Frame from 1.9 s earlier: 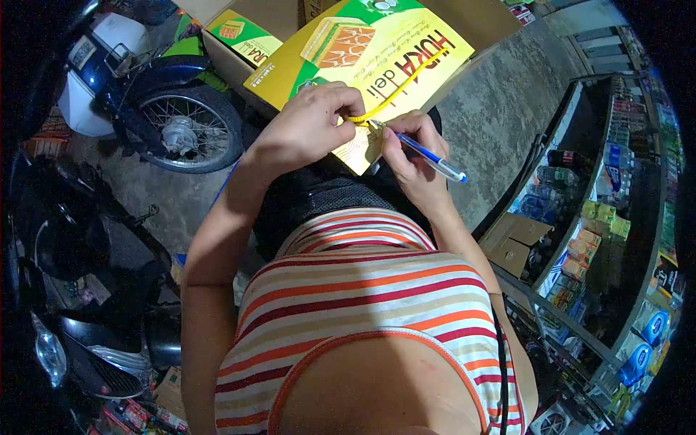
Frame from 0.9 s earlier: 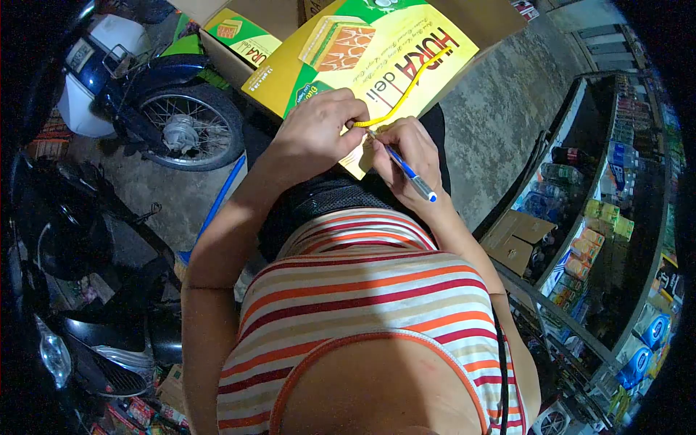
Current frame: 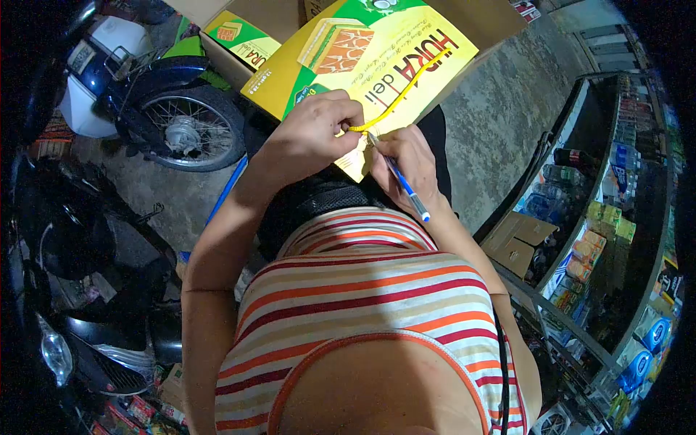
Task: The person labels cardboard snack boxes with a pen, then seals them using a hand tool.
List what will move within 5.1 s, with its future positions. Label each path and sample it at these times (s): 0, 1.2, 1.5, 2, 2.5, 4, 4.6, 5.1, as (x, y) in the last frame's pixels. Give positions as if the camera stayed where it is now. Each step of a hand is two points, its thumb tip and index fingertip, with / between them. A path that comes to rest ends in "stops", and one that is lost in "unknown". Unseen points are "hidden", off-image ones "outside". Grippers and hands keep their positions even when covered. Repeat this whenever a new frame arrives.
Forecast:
blue and white pen: (399, 177) (382, 188) (382, 188) (383, 184) (422, 168) (470, 107) (446, 54) outside
yellow and green Hura Deli snack box: (360, 70) (363, 68) (363, 68) (363, 68) (365, 71) (377, 74) (351, 0) outside
yellow handle cord: (399, 98) (399, 99) (401, 97) (401, 98) (396, 92) (426, 109) (371, 33) outside
left hand: (358, 134)/(352, 125) (360, 129)/(349, 121) (359, 128)/(350, 121) (361, 128)/(350, 120) (356, 131)/(348, 123) (348, 25)/(295, 3) unknown
right hand: (371, 154)/(381, 148) (362, 167)/(369, 155) (361, 166)/(369, 155) (362, 163)/(375, 158) (383, 150)/(399, 149) (472, 85)/(466, 80) unknown

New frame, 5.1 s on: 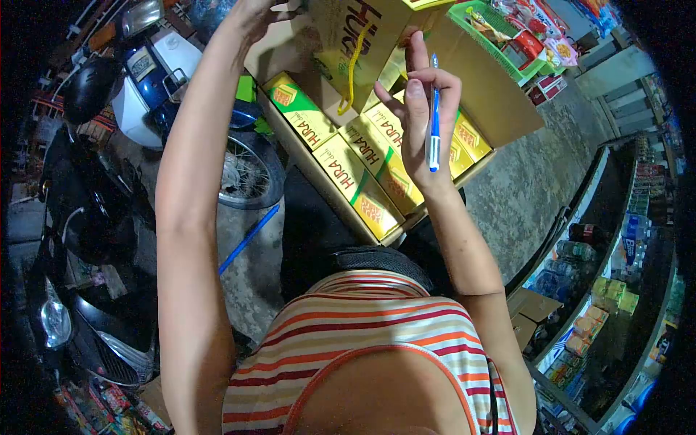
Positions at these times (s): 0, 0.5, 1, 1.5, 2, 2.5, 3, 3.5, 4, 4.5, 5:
blue and white pen: (435, 114) (408, 143) (388, 151) (465, 176) (524, 232) (518, 221) (525, 202) (534, 221) (527, 185) (517, 144) (549, 176)
yellow and green Hura Deli snack box: (372, 38) (344, 52) (339, 54) (335, 81) stops
yellow and green Hura Deli snack box: (401, 70) (401, 70) (401, 70) (401, 70) (406, 59) (412, 56) (489, 27) (408, 149) (375, 162) (377, 161) (348, 94)
yellow handle cord: (353, 67) (319, 90) (316, 97) hidden hidden hidden hidden hidden hidden hidden hidden
left hand: outside outside outside/(285, 1) (332, 37)/(310, 14) (382, 69)/(411, 56) (388, 54)/(411, 37) outside (315, 186)/(314, 165) (311, 209)/(317, 200) (322, 208)/(317, 200) (266, 88)/(249, 75)
right hand: (408, 84)/(414, 75) (380, 116)/(382, 110) (360, 129)/(363, 119) (450, 147)/(445, 139) (525, 207)/(512, 206) (517, 199)/(505, 199) (528, 180)/(504, 171) (527, 199)/(526, 194) (515, 170)/(511, 164) (504, 135)/(501, 139) (545, 164)/(540, 163)

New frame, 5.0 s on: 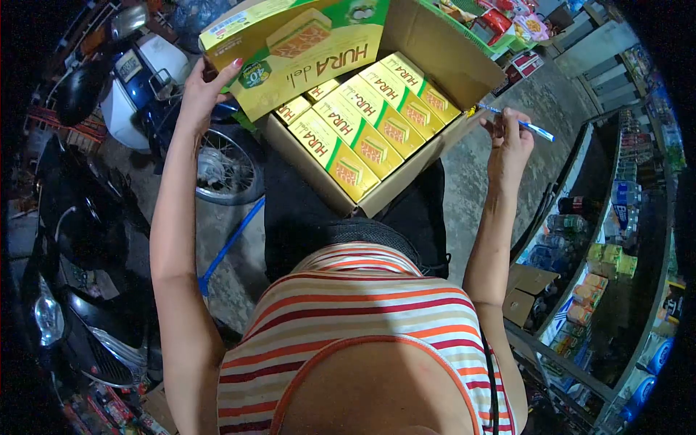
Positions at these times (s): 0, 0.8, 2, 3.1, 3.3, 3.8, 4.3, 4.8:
blue and white pen: (517, 122) (518, 122) (461, 96) (363, 140) (363, 140) (341, 167) (423, 140) (338, 191)
yellow and green Hura Deli snack box: (304, 49) (358, 113) (357, 109) (315, 125) (316, 123) (318, 117) (325, 123) (330, 124)
left hand: (241, 64)/(227, 57) (259, 114)/(274, 121) (276, 149)/(293, 148) stops
right hand: (510, 110)/(506, 111) (507, 109)/(505, 110) (444, 93)/(445, 98) (339, 149)/(346, 149) (340, 149)/(347, 149) (328, 173)/(332, 164) (399, 137)/(396, 130) (331, 203)/(324, 185)

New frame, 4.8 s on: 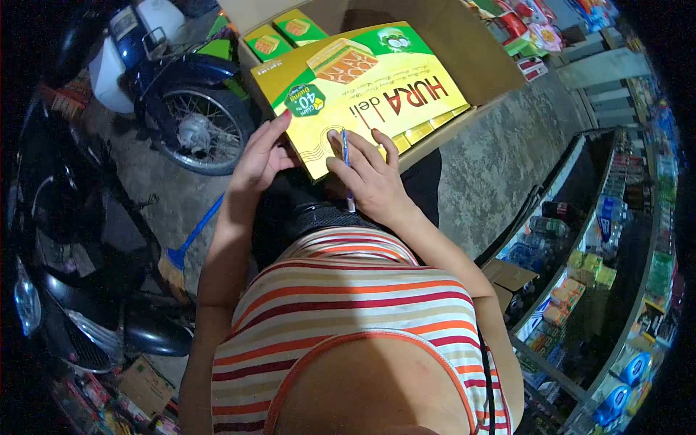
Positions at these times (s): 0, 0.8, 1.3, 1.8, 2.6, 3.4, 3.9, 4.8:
blue and white pen: (347, 169) (514, 133) (501, 128) (483, 105) (462, 93) (378, 126) (334, 144) hidden
yellow and green Hura Deli snack box: (359, 95) (382, 80) (367, 102) (366, 102) (354, 102) (347, 103) (370, 98) (371, 100)
left hand: (282, 115)/(299, 114) (290, 117)/(310, 104) (290, 122)/(300, 114) (296, 126)/(300, 115) (297, 126)/(292, 116) (298, 124)/(295, 116) (299, 128)/(299, 113) (307, 116)/(306, 121)
right hand: (337, 180)/(334, 160) (512, 103)/(515, 101) (491, 114)/(488, 109) (464, 98)/(463, 102) (445, 95)/(455, 98) (350, 133)/(356, 133) (334, 152)/(342, 146) (464, 92)/(462, 92)

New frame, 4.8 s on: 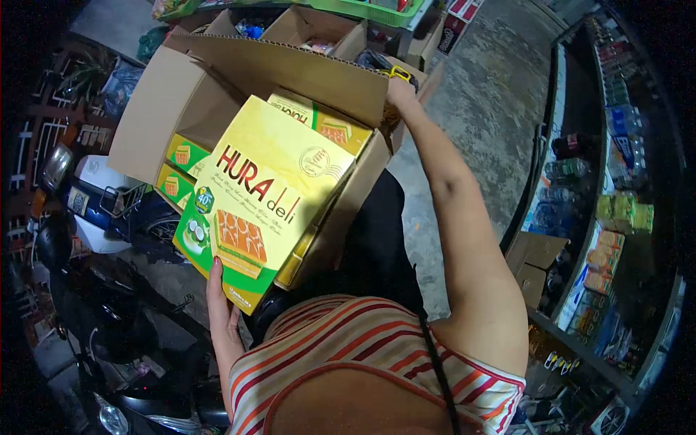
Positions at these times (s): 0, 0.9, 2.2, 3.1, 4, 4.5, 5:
blue and white pen: hidden (344, 92) (230, 267) (242, 250) (245, 292) (244, 303) (240, 280)
yellow and green Hura Deli snack box: (264, 199) (250, 214) (223, 250) (223, 250) (229, 242) stops
yellow handle cord: hidden (289, 144) (238, 278) (254, 273) hidden hidden (280, 296)
left hand: (215, 259)/(227, 248) (214, 257)/(181, 255) (227, 279)/(227, 263) (226, 283)/(227, 264) (228, 273)/(215, 254) stops
right hand: (388, 90)/(389, 90) (311, 150)/(295, 132) (242, 291)/(226, 272) (245, 279)/(239, 263) (261, 280)/(241, 273) (254, 288)/(245, 280) (254, 278)/(240, 271)

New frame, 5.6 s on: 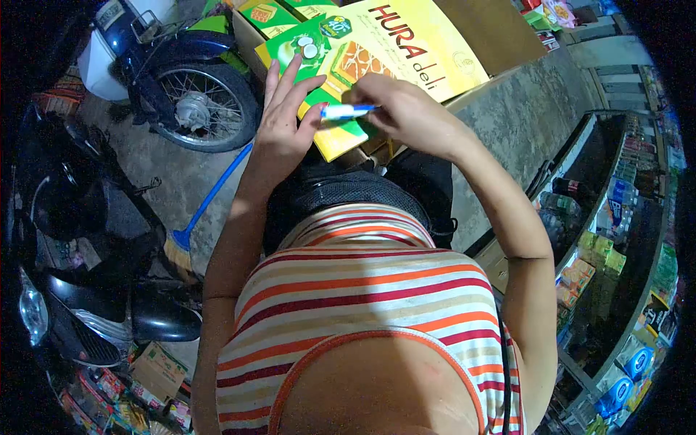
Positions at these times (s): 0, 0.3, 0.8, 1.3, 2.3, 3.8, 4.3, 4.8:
blue and white pen: (350, 111) (363, 92) (340, 151) (336, 95) (483, 113) (399, 149) stops
yellow and green Hura Deli snack box: (370, 67) (370, 68) (366, 65) (354, 66) (365, 64) (387, 67) (392, 65) (392, 64)
yellow handle cord: (389, 145) (381, 110) (378, 123) (375, 136) (377, 136) (359, 148) stops
left hand: (321, 106)/(321, 80) (324, 110)/(324, 90) (305, 108)/(293, 89) (306, 112)/(295, 90) (358, 124)/(368, 111) (354, 109)/(346, 107) (354, 115)/(362, 107) (360, 114)/(370, 102)
right hand: (366, 116)/(358, 96) (376, 116)/(369, 98) (364, 120)/(357, 108) (362, 117)/(359, 109) (478, 82)/(438, 93) (382, 130)/(392, 117) stops

